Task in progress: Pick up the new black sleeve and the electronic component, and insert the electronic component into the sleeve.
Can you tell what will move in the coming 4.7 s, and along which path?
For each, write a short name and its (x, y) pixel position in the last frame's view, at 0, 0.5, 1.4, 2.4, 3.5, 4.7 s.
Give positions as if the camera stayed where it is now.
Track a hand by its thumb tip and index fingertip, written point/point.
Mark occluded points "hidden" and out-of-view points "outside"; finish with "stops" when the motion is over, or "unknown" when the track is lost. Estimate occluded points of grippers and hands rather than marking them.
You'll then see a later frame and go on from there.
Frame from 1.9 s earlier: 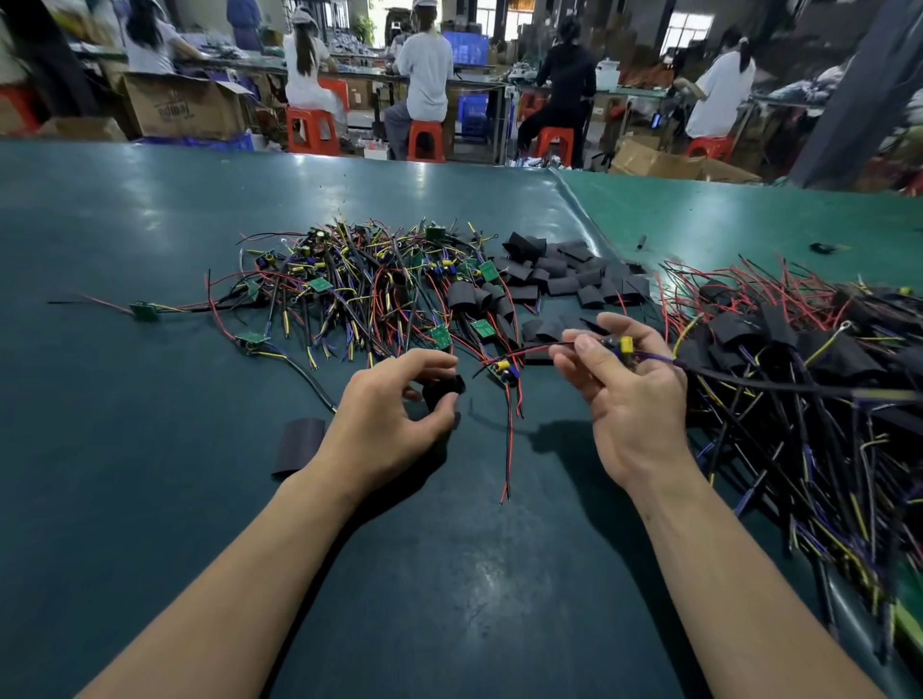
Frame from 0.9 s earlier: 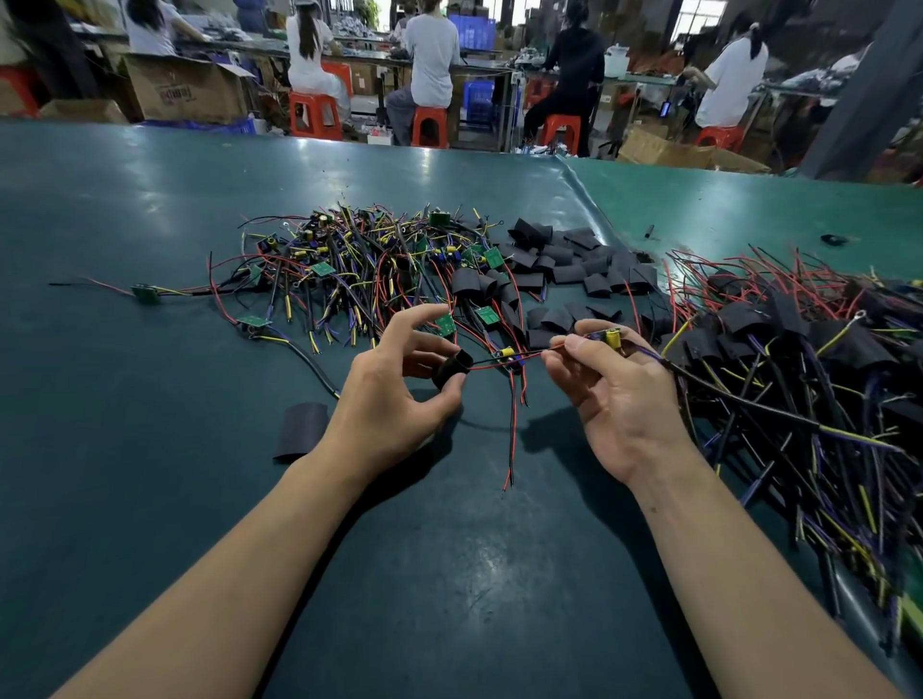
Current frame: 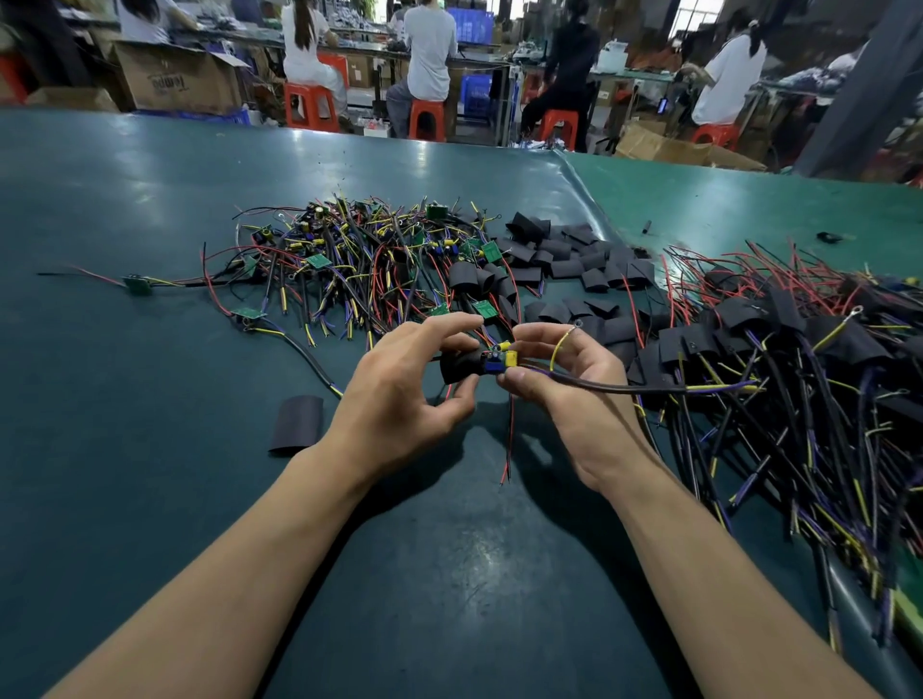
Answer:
black sleeve: (460, 365) (464, 375) (464, 384) (453, 382) hidden (462, 364)
circuit board with wires: (500, 362) (499, 369) (496, 370) (469, 378) (479, 392) (482, 368)
left hand: (471, 379)/(477, 317) (477, 388)/(485, 334) (476, 398)/(493, 349) (473, 395)/(497, 328) (466, 409)/(485, 351) (451, 380)/(440, 360)
right hand: (504, 374)/(514, 337) (508, 366)/(519, 357) (503, 380)/(516, 361) (477, 384)/(491, 383) (464, 395)/(463, 387) (485, 370)/(491, 367)

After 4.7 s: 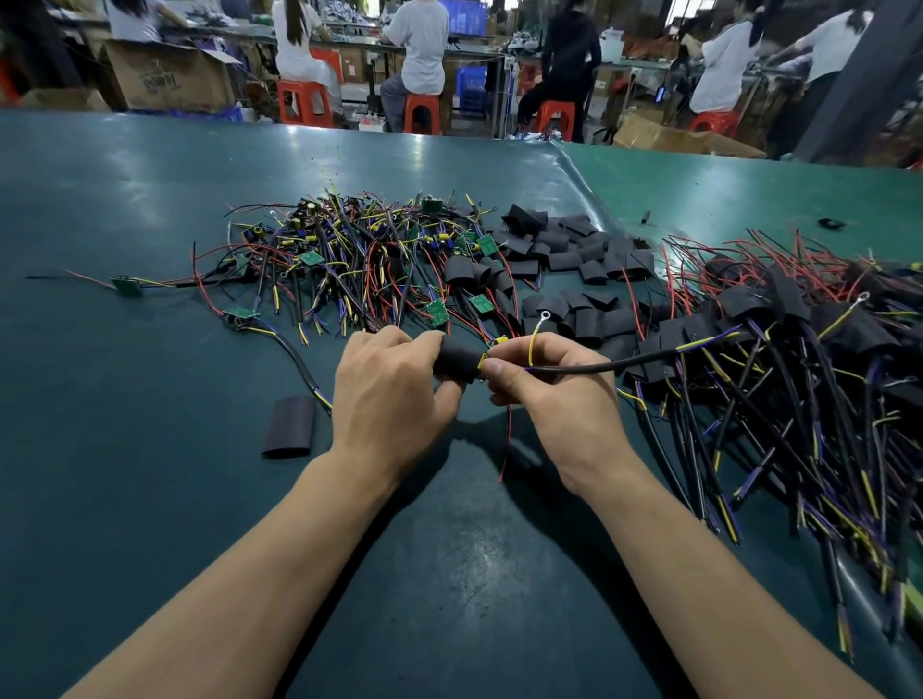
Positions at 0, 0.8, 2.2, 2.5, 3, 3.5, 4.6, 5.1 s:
black sleeve: (457, 360) (496, 372) (493, 377) (486, 352) (498, 370) (445, 379) (456, 374) (735, 271)
circuit board with wires: (477, 363) (509, 366) (500, 364) (502, 348) (511, 360) (456, 379) (465, 371) (741, 280)
left hand: (446, 376)/(434, 356) (487, 403)/(482, 353) (495, 398)/(493, 340) (482, 382)/(476, 321) (505, 397)/(501, 328) (443, 384)/(439, 369) (469, 377)/(460, 343) (461, 356)/(443, 331)
right hand: (481, 365)/(487, 362) (518, 350)/(529, 349) (503, 352)/(509, 349) (522, 343)/(521, 343) (520, 344)/(520, 350) (467, 376)/(475, 377) (471, 373)/(463, 348) (709, 292)/(716, 285)

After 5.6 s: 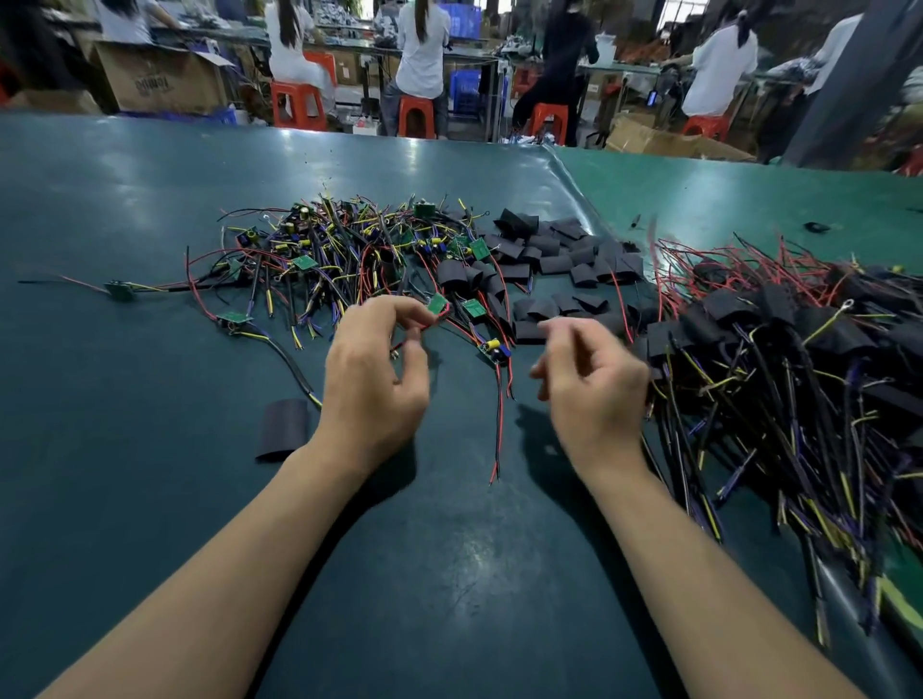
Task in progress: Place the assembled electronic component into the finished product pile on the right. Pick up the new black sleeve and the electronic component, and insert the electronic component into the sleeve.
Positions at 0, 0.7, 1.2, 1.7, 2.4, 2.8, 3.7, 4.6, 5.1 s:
black sleeve: (284, 429) (343, 411) (387, 397) (358, 393) (349, 394) (349, 394) (394, 359) (441, 380) (438, 375)
circuit board with wires: (437, 304) (685, 334) (649, 306) (557, 361) (576, 334) (564, 333) (585, 341) (480, 377) (476, 368)
left hand: (411, 331)/(427, 317) (328, 378)/(287, 364) (430, 397)/(403, 374) (388, 383)/(373, 378) (376, 378)/(337, 372) (373, 384)/(341, 381) (430, 363)/(402, 314) (475, 391)/(470, 349) (472, 384)/(460, 339)
right hand: (556, 325)/(544, 319) (696, 286)/(628, 324) (611, 298)/(606, 288) (539, 317)/(520, 338) (590, 296)/(551, 314) (573, 316)/(550, 311) (540, 333)/(557, 313) (483, 366)/(482, 361) (486, 374)/(482, 360)

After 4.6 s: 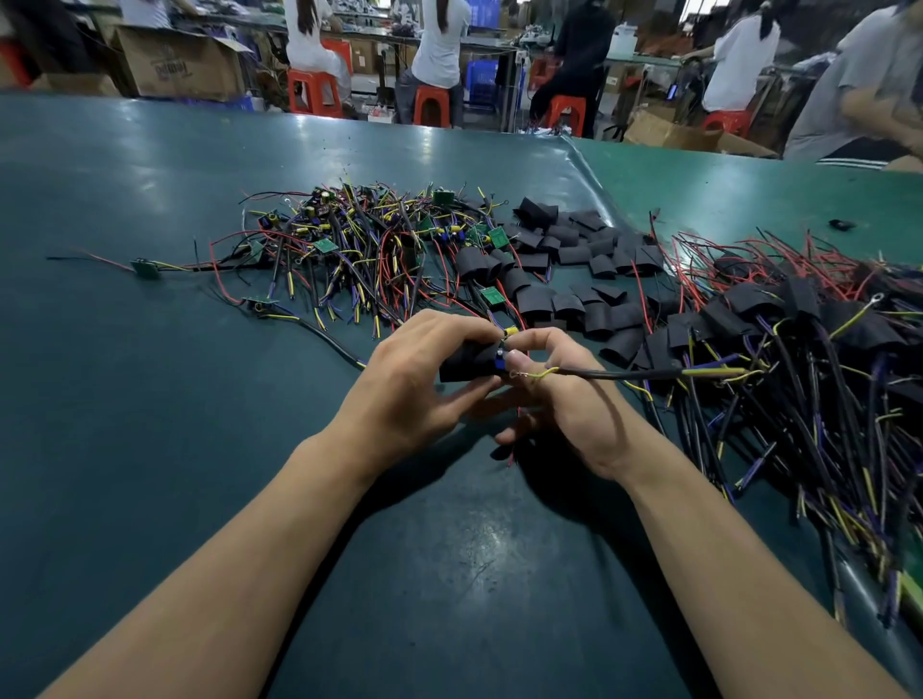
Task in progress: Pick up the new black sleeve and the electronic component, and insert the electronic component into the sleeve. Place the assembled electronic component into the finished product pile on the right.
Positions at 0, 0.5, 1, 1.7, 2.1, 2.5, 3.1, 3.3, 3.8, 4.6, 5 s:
black sleeve: (467, 360) (464, 355) (470, 359) (517, 326) (765, 294) stops
circuit board with wires: (503, 360) (501, 350) (499, 349) (531, 327) (765, 297) stops
circuit board with wires: hidden hidden hidden hidden hidden hidden (452, 321) (541, 372) (649, 323) (689, 333) (661, 329)
black sleeve: hidden hidden hidden hidden hidden hidden hidden hidden hidden (549, 315) (456, 330)
left hand: (495, 375)/(492, 333) (493, 368)/(483, 323) (499, 368)/(489, 320) (499, 349)/(473, 290) (475, 346)/(465, 323) (424, 344)/(404, 319) (455, 320)/(453, 334) (509, 388)/(505, 395) (491, 346)/(473, 377) (536, 309)/(554, 304) (471, 334)/(446, 333)
right hand: (504, 351)/(503, 346) (508, 358)/(504, 345) (500, 357)/(508, 347) (544, 319)/(546, 306) (683, 299)/(681, 299) (597, 309)/(591, 302) (526, 344)/(540, 296) (539, 339)/(562, 277) (670, 291)/(607, 320) (722, 297)/(651, 320) (640, 296)/(606, 311)

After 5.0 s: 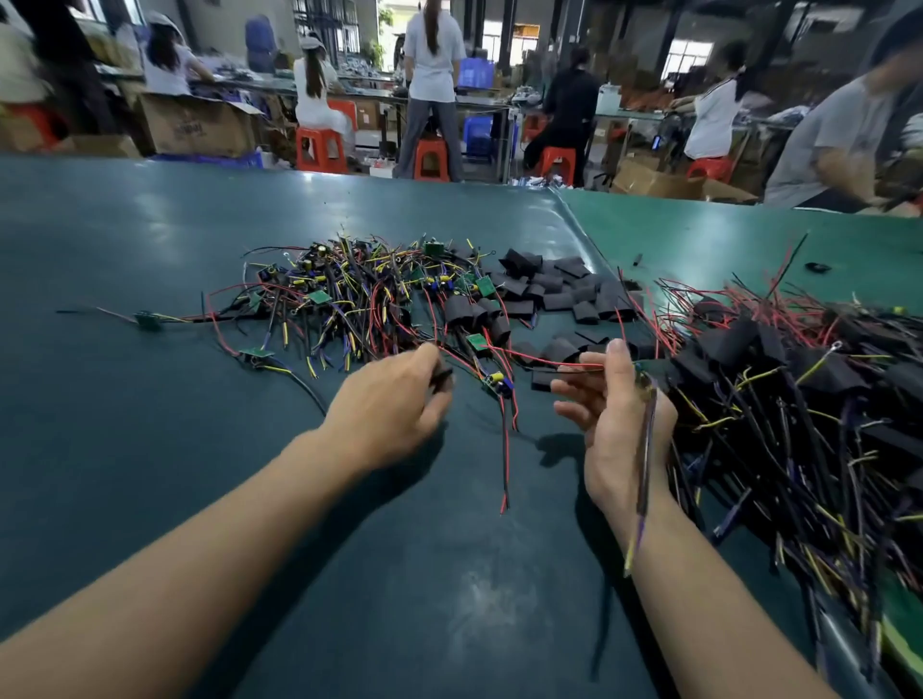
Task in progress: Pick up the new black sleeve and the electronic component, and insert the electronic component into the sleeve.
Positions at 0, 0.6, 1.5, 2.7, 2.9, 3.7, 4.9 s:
circuit board with wires: (635, 376) (590, 374) (609, 363) (582, 365) (579, 366) (568, 376) (568, 371)
black sleeve: (440, 378) (411, 389) (421, 396) (430, 410) (425, 405) (430, 410) (428, 414)
left hand: (455, 381)/(431, 381) (423, 402)/(418, 371) (433, 417)/(425, 371) (444, 430)/(442, 378) (443, 423)/(434, 375) (444, 430)/(440, 380) (446, 433)/(441, 384)
right hand: (613, 344)/(582, 359) (539, 375)/(546, 365) (550, 362)/(560, 348) (533, 368)/(539, 357) (530, 362)/(538, 354) (514, 387)/(527, 372) (513, 373)/(525, 359)

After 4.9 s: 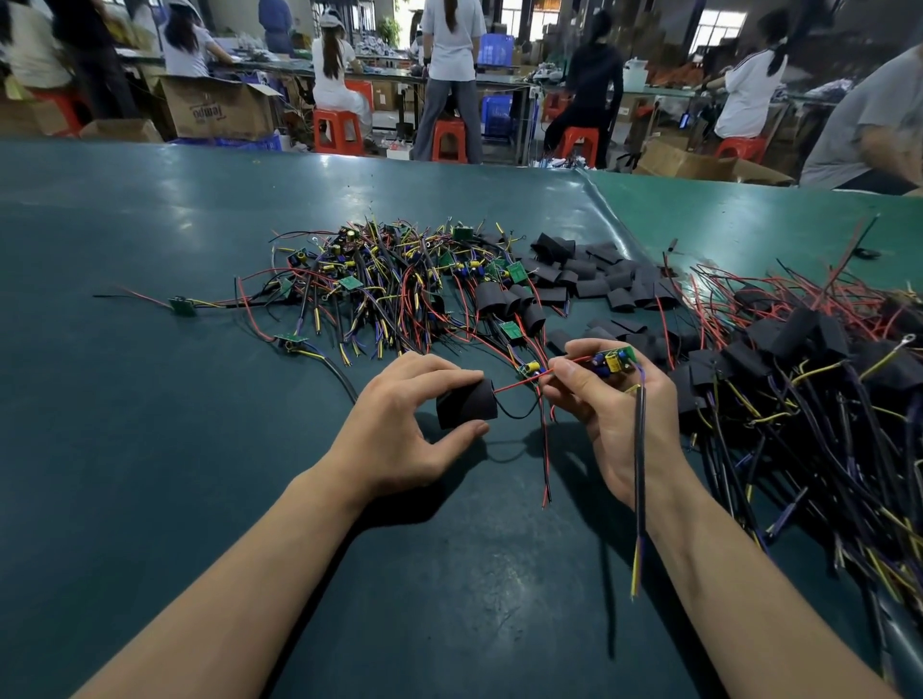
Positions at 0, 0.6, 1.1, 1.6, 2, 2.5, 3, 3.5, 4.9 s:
circuit board with wires: (613, 362) (582, 372) (554, 381) (514, 391) (517, 397) (509, 387) (506, 383) (505, 388) (495, 384)
left hand: (485, 424)/(480, 374) (490, 419)/(486, 377) (486, 420)/(485, 380) (481, 407)/(478, 366) (489, 419)/(493, 380) (482, 408)/(479, 367) (481, 402)/(480, 364) (477, 401)/(483, 365) (485, 400)/(489, 358)
right hand: (555, 363)/(568, 350) (551, 370)/(562, 364) (524, 385)/(535, 375) (522, 393)/(513, 376) (526, 395)/(523, 379) (522, 397)/(522, 384) (516, 399)/(523, 385) (512, 402)/(517, 389) (527, 369)/(503, 379)

